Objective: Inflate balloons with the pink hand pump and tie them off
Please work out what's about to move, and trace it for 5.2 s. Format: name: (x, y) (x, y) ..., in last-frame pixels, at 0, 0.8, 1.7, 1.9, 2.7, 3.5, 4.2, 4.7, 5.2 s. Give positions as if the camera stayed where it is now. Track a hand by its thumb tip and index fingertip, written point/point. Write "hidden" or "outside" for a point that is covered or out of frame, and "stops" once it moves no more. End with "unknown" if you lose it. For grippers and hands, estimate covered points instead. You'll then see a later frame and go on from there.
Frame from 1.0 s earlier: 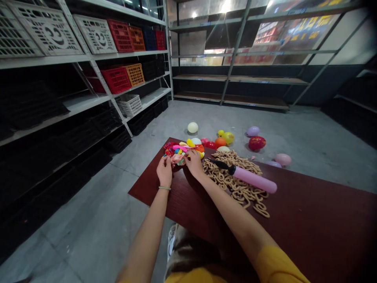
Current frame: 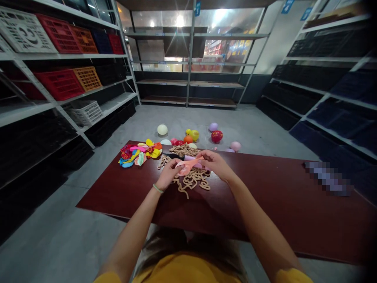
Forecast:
peach balloon: (187, 166) (192, 165) (161, 162) (163, 162) (163, 160) (172, 159) (164, 154) (149, 154) (151, 144)
pink hand pump: (191, 160) (191, 160) (186, 161) (190, 160) (205, 178) (208, 182) (189, 175) (187, 183) (180, 180)
left hand: (185, 166)/(183, 167) (176, 163)/(177, 167) (164, 158)/(167, 155) (166, 158)/(166, 155) (169, 157)/(169, 152) (177, 156)/(177, 152) (170, 150)/(173, 155) (156, 149)/(159, 154) (161, 150)/(164, 156)
right hand: (197, 160)/(196, 158) (193, 159)/(192, 158) (185, 163)/(183, 159) (192, 165)/(189, 155) (211, 188)/(207, 172) (214, 191)/(211, 176) (192, 184)/(192, 169) (199, 196)/(193, 178) (187, 193)/(186, 173)

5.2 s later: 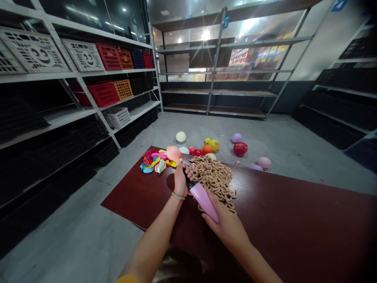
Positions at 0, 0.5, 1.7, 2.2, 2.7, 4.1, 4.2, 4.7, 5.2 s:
peach balloon: (173, 153) hidden (155, 157) (163, 152) (163, 156) (146, 158) (146, 160) (170, 154) (152, 165)
pink hand pump: (201, 198) (208, 188) (211, 192) (212, 190) (211, 191) (212, 192) (210, 193) (210, 191) (217, 192)
right hand: (208, 214)/(209, 191) (223, 198)/(217, 185) (223, 202)/(218, 189) (225, 203)/(221, 188) (222, 202)/(218, 188) (225, 203)/(220, 189) (224, 203)/(219, 189) (221, 203)/(218, 188) (227, 202)/(226, 186)

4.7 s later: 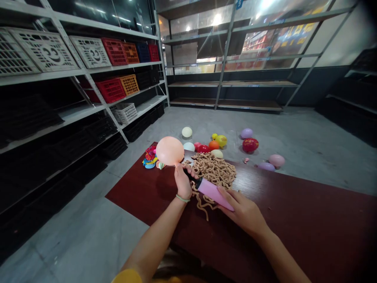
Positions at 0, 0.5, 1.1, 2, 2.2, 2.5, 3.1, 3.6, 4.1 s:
peach balloon: (170, 151) (151, 162) (153, 152) (149, 157) (145, 152) (165, 154) (150, 145) (175, 137) (155, 146)
left hand: (182, 162)/(186, 169) (168, 160)/(171, 165) (172, 158)/(175, 164) (168, 159)/(172, 164) (165, 157)/(169, 162) (181, 158)/(185, 164) (167, 149)/(171, 154) (184, 151)/(189, 159) (173, 150)/(177, 156)
right hand: (222, 203)/(218, 187) (228, 202)/(227, 186) (231, 203)/(228, 185) (228, 203)/(225, 186) (228, 202)/(227, 186) (222, 202)/(221, 185) (227, 199)/(226, 183) (221, 196)/(222, 180) (223, 196)/(224, 181)

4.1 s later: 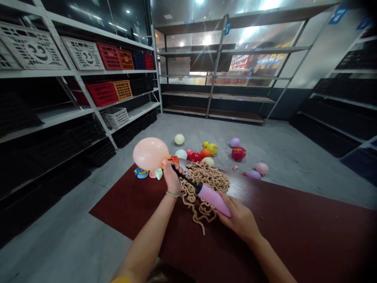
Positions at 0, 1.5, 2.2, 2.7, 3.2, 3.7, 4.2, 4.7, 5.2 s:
peach balloon: (151, 154) (144, 150) (157, 144) (162, 149) (142, 150) (157, 151) (139, 150) (164, 148) (137, 155)
pink hand pump: (209, 196) (212, 196) (219, 197) (211, 199) (217, 197) (209, 197) (219, 197) (210, 198) (214, 198)
left hand: (169, 159)/(173, 165) (167, 156)/(171, 163) (177, 159)/(180, 166) (181, 164)/(185, 171) (169, 158)/(172, 164) (177, 163)/(181, 170) (166, 157)/(170, 164) (182, 165)/(185, 171) (166, 157)/(170, 164)
right hand: (218, 207)/(219, 191) (224, 210)/(223, 193) (229, 211)/(229, 194) (221, 212)/(221, 196) (229, 210)/(228, 194) (219, 211)/(220, 195) (229, 210)/(230, 194) (217, 212)/(219, 195) (225, 213)/(225, 195)

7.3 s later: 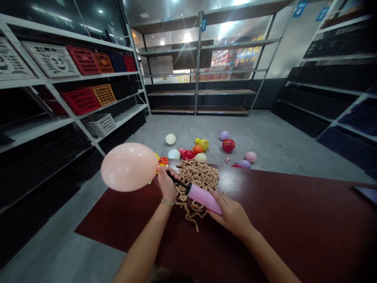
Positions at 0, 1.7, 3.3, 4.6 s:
peach balloon: (130, 167) (129, 160) (181, 144) (212, 159)
pink hand pump: (200, 196) (212, 196) (205, 198) (205, 198)
left hand: (164, 165)/(168, 171) (162, 164)/(167, 171) (186, 168)/(183, 177) (192, 181)/(184, 195)
right hand: (210, 208)/(208, 191) (230, 209)/(227, 189) (235, 187)/(236, 170) (194, 181)/(191, 178)

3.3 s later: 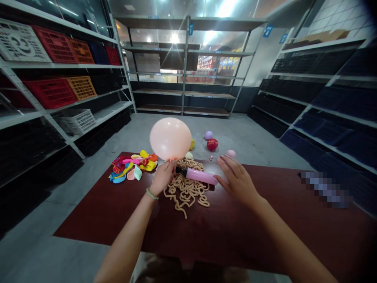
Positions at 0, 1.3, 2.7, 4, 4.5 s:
peach balloon: (170, 139) (198, 152) (204, 152) (182, 150) (165, 150)
left hand: (175, 162)/(172, 169) (181, 172)/(174, 184) (178, 179)/(173, 178) (172, 171)/(170, 175) (169, 170)/(167, 174)
right hand: (217, 175)/(217, 159) (182, 172)/(179, 170) (184, 172)/(179, 170) (186, 172)/(173, 164) (203, 192)/(196, 191)

